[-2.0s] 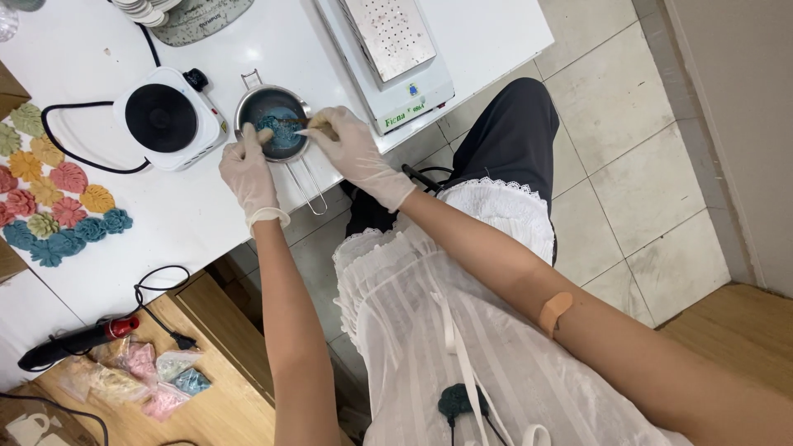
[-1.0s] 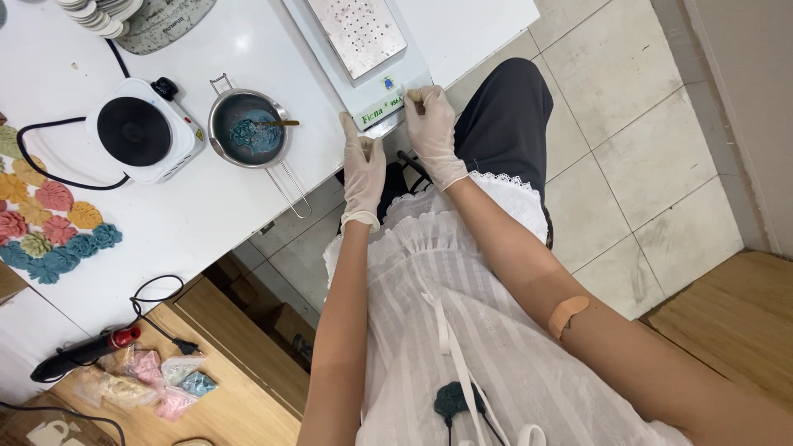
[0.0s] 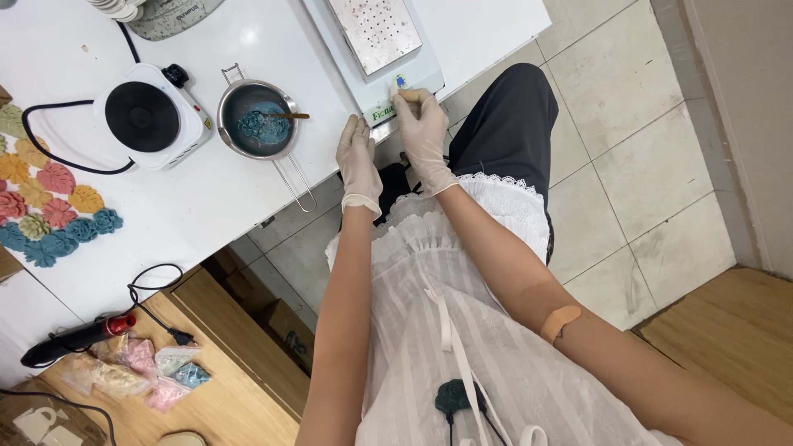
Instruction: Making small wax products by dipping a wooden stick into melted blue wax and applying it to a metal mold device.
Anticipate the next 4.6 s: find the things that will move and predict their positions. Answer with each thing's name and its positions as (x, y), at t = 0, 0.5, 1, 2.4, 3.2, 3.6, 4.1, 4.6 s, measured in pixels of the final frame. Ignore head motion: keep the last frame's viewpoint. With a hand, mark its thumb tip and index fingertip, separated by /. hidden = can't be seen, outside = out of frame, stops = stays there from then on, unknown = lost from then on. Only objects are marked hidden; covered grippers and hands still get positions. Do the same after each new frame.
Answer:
small wooden-handled scraper: (401, 93) (424, 87) (420, 90) (427, 89) (394, 106) (382, 108) (364, 107) (257, 110)
left hand: (360, 130)/(354, 117) (367, 138)/(360, 126) (374, 137)/(367, 127) (376, 156)/(372, 139) (374, 144)/(350, 109) (385, 152)/(353, 112) (356, 124)/(359, 107) (255, 125)/(248, 107)
right hand: (395, 96)/(399, 96) (416, 87)/(422, 91) (415, 91)/(419, 91) (420, 89)/(426, 88) (386, 108)/(392, 107) (375, 110)/(383, 106) (357, 110)/(364, 107) (264, 119)/(258, 108)

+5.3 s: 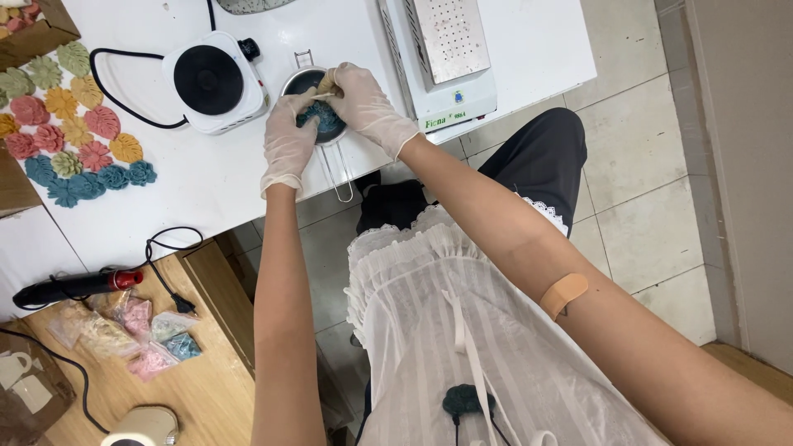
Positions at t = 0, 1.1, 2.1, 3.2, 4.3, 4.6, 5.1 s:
small wooden-handled scraper: (322, 93) (320, 106) (453, 115) (350, 108) (511, 126) (576, 29) outside
left hand: (316, 120)/(312, 90) (326, 120)/(321, 109) (451, 152)/(422, 110) (341, 118)/(345, 104) (405, 95)/(371, 52) (490, 105)/(442, 42) (477, 112)/(446, 57)
right hand: (325, 97)/(326, 90) (331, 112)/(327, 104) (450, 119)/(454, 119) (350, 120)/(349, 113) (506, 128)/(509, 121) (571, 35)/(572, 28) outside

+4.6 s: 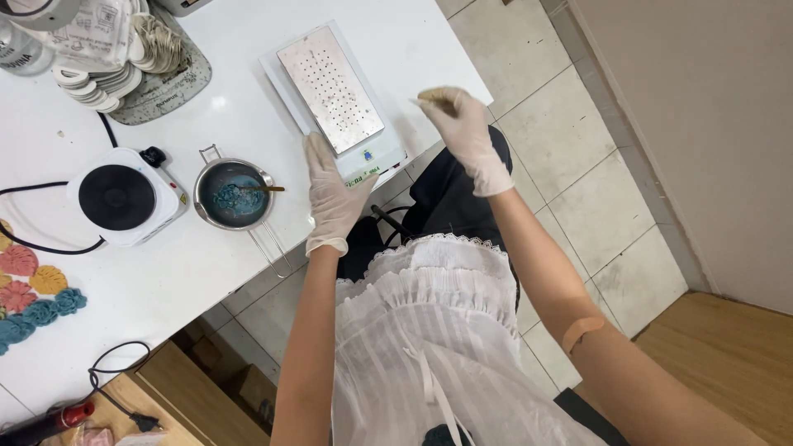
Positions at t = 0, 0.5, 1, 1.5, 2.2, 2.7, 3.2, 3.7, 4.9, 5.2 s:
small wooden-handled scraper: (425, 99) (327, 21) (322, 30) (320, 32) (315, 39) (330, 60) (324, 65) (313, 36) (321, 64) (297, 51)
left hand: (375, 175)/(310, 134) (371, 179)/(324, 140) (372, 183)/(327, 141) (369, 183)/(322, 143) (370, 181)/(323, 140) (371, 179)/(321, 140) (371, 180)/(329, 140) stops
right hand: (421, 105)/(422, 98) (329, 32)/(325, 20) (322, 35)/(323, 34) (322, 39)/(322, 32) (321, 43)/(322, 41) (332, 75)/(327, 68) (331, 71)/(326, 65) (313, 38)/(319, 33) (323, 77)/(321, 72) (299, 52)/(301, 49)

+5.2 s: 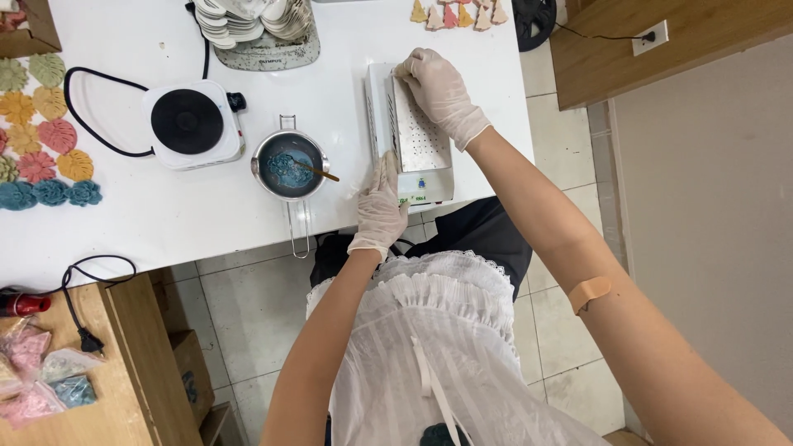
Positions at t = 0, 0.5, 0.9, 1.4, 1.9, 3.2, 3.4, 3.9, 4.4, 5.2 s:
small wooden-handled scraper: (400, 72) (400, 76) (401, 97) (395, 68) (403, 120) (416, 69) (415, 88) (434, 75) (442, 130) (437, 137)
right hand: (402, 73)/(404, 72) (399, 85)/(401, 81) (405, 103)/(403, 99) (398, 73)/(400, 68) (410, 128)/(404, 121) (415, 74)/(415, 71) (418, 92)/(417, 89) (429, 81)/(430, 74) (440, 138)/(441, 132) (437, 141)/(433, 134)

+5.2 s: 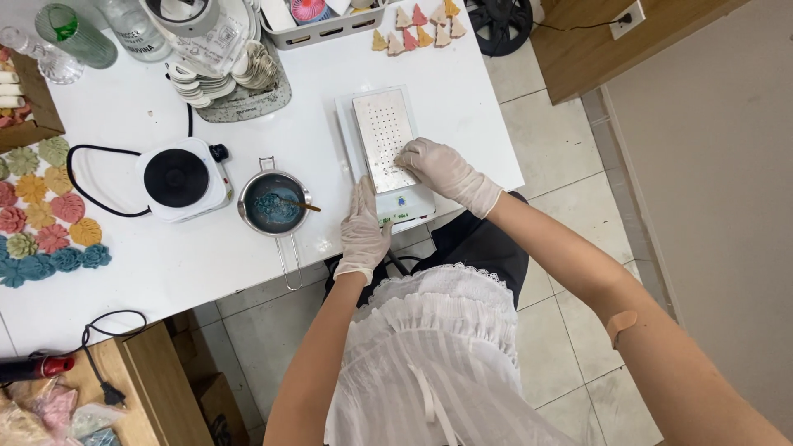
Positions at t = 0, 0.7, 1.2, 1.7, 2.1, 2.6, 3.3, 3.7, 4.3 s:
small wooden-handled scraper: (401, 161) (398, 160) (394, 110) (405, 141) (415, 133) (427, 148) (415, 152) (412, 155) (406, 162)
left hand: (391, 225)/(363, 180) (392, 224)/(362, 181) (394, 224)/(366, 181) (398, 217)/(370, 174) (398, 217)/(370, 173) (399, 211)/(364, 172) (397, 208)/(362, 172) stops
right hand: (403, 165)/(398, 159) (399, 168)/(395, 162) (397, 115)/(393, 113) (409, 148)/(402, 141) (416, 137)/(412, 134) (425, 152)/(427, 145) (411, 155)/(417, 154) (410, 158)/(416, 157) (405, 164)/(411, 163)

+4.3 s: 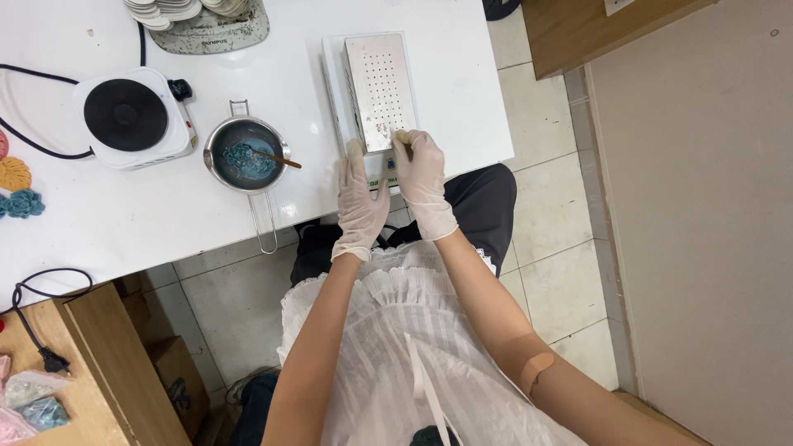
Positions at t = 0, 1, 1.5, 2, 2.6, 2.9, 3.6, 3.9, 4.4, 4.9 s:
small wooden-handled scraper: (398, 136) (395, 134) (382, 133) (371, 134) (247, 158) (241, 161) (247, 156) (247, 162) (252, 156) (247, 166)
left hand: (384, 180)/(350, 141) (382, 168)/(358, 127) (364, 139)/(360, 120) (368, 147)/(354, 119) (234, 194)/(218, 158) (250, 179)/(224, 156) (247, 177)/(239, 168) (250, 175)/(240, 170) (251, 176)/(239, 164) (257, 173)/(245, 165)
right hand: (397, 138)/(403, 138) (389, 134)/(396, 138) (376, 136)/(382, 134) (365, 139)/(369, 135) (249, 162)/(247, 153) (250, 164)/(244, 154) (255, 155)/(253, 149) (257, 166)/(257, 160) (262, 155)/(260, 149) (254, 168)/(248, 160)

